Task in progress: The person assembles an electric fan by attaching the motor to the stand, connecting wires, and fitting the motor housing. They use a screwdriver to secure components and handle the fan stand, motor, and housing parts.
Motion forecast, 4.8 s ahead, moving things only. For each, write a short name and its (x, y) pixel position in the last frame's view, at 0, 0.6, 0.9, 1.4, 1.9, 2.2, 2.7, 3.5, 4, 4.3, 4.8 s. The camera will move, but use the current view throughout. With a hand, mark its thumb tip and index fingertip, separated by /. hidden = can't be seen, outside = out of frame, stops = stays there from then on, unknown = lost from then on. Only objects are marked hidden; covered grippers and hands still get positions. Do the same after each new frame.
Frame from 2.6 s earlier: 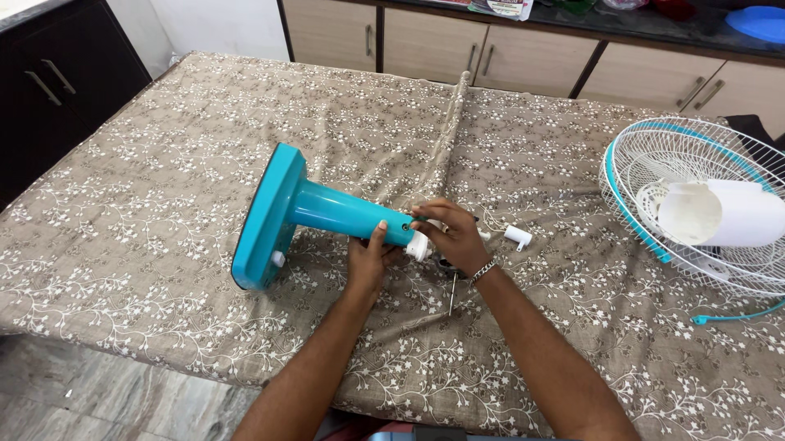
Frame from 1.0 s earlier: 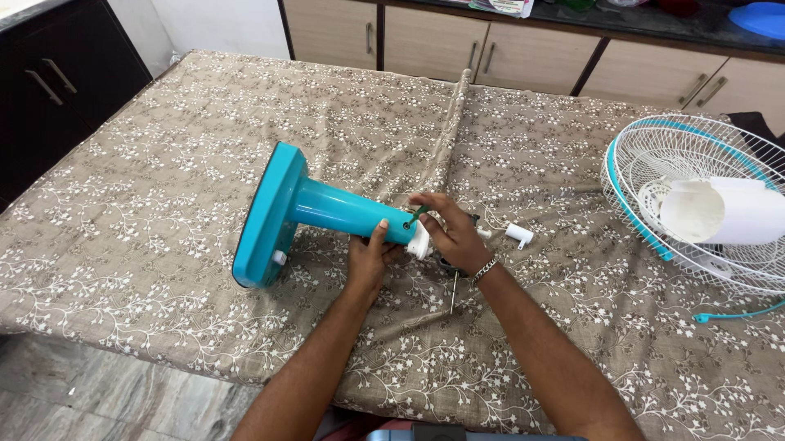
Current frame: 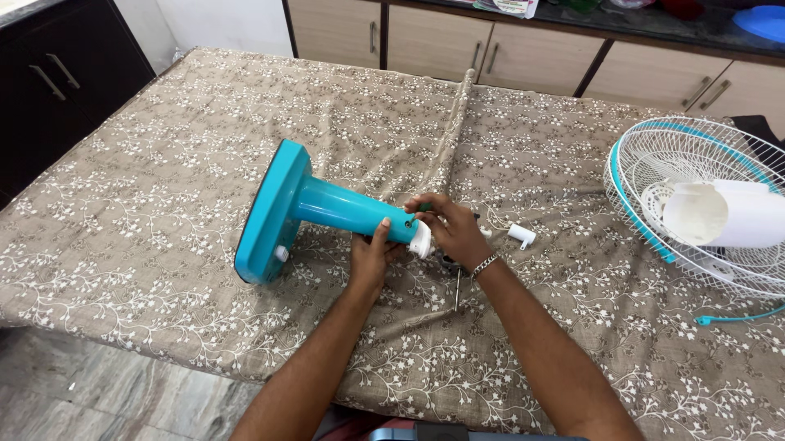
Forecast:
green-handled screwdriver: (420, 211) (421, 208) (419, 210) (381, 222) (434, 195) stops
right hand: (420, 214)/(417, 197) (414, 218)/(417, 194) (423, 213)/(410, 189) (381, 231)/(376, 211) (430, 196)/(430, 188) (427, 201)/(429, 193) (425, 207)/(430, 192) (436, 198)/(441, 188) (435, 200)/(440, 191) stops

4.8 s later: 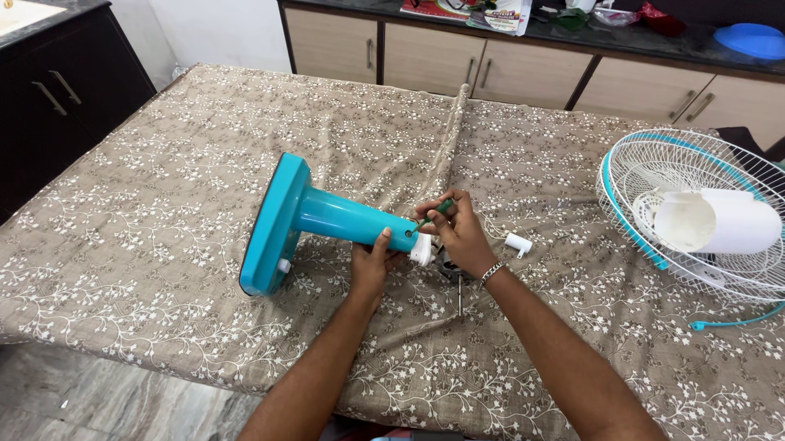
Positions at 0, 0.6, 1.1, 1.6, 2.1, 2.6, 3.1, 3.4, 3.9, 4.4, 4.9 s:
green-handled screwdriver: (435, 212) (438, 211) (433, 214) (419, 220) stops
right hand: (432, 212)/(439, 202) (437, 210)/(443, 201) (429, 218)/(431, 195) (421, 217)/(418, 210) (419, 223)/(416, 204) (422, 222)/(414, 200) (422, 218)/(423, 199) (414, 225)/(415, 199) (425, 221)/(424, 182) (423, 220)/(418, 204) (421, 220)/(419, 198)

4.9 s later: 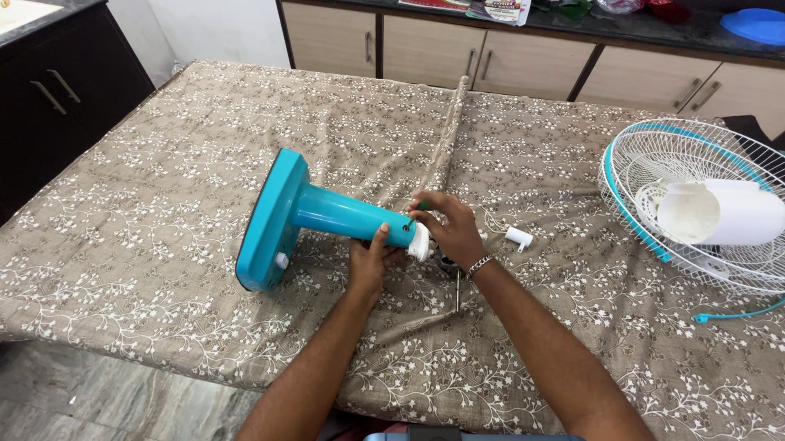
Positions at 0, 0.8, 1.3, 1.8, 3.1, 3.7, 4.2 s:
green-handled screwdriver: (420, 211) (418, 211) (419, 211) (428, 207) (553, 266) stops
left hand: (383, 226)/(373, 221) (382, 225)/(379, 224) (383, 226)/(377, 224) (381, 225)/(376, 224) (369, 229)/(367, 219) (373, 232)/(374, 217) (372, 215)/(368, 201)
right hand: (418, 215)/(415, 194) (419, 218)/(413, 202) (418, 217)/(413, 201) (423, 213)/(424, 202) (482, 245)/(489, 241) (474, 231)/(475, 232) (477, 232)/(499, 199)

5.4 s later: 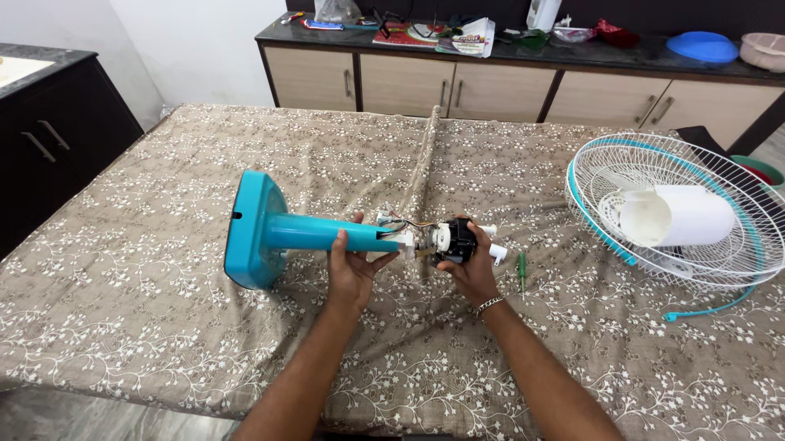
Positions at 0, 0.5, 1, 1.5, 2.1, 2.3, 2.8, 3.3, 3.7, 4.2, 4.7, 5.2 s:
left hand: (340, 233)/(357, 215) (339, 221)/(351, 210) (331, 226)/(351, 216) (293, 246)/(331, 227) (289, 240)/(334, 219) (321, 222)/(344, 226) (320, 231)/(332, 235) (323, 234)/(338, 236) (364, 263)/(350, 289) (426, 266)/(418, 236) (427, 304)/(432, 227) (427, 302)/(429, 227)
right hand: (441, 270)/(466, 222) (465, 255)/(487, 233) (488, 251)/(433, 271) (467, 251)/(437, 250) (444, 239)/(446, 227) (443, 227)/(442, 222) (424, 234)/(433, 233) (438, 232)/(439, 234) (496, 219)/(495, 220) (493, 252)/(507, 236) (477, 255)/(486, 246) (523, 234)/(544, 226)

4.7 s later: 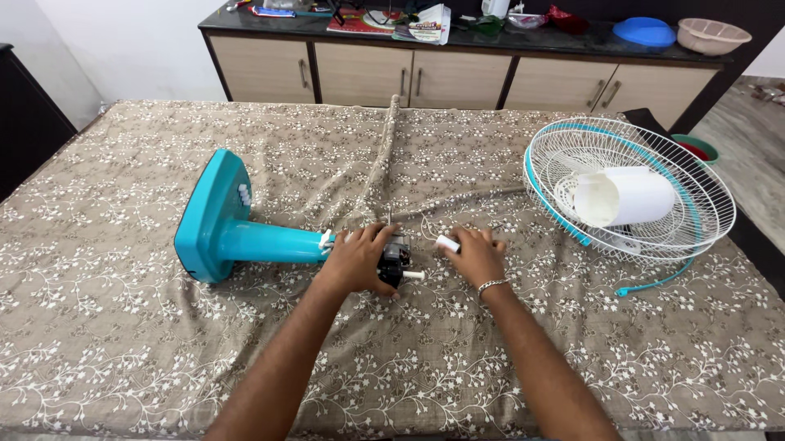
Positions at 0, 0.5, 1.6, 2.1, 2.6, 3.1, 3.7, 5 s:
green-handled screwdriver: (465, 267) (465, 267) (465, 267) (465, 267) (465, 267) (483, 258) (524, 239) (523, 239)
white plastic motor housing: (623, 196) (623, 196) (536, 160) (403, 227) (387, 214) (378, 195) (379, 200) (372, 200)
left hand: (392, 303)/(394, 224) (393, 301)/(391, 224) (398, 254)/(382, 204) (371, 263)/(365, 195) (385, 264)/(345, 204) (379, 246)/(333, 192) (380, 249)/(335, 195) (374, 249)/(329, 197)
right hand: (442, 250)/(451, 240) (486, 226)/(505, 217) (569, 169)/(578, 154) (437, 206)/(425, 211) (432, 226)/(446, 194) (479, 267)/(496, 269) (526, 254)/(532, 251) (509, 260)/(503, 255)

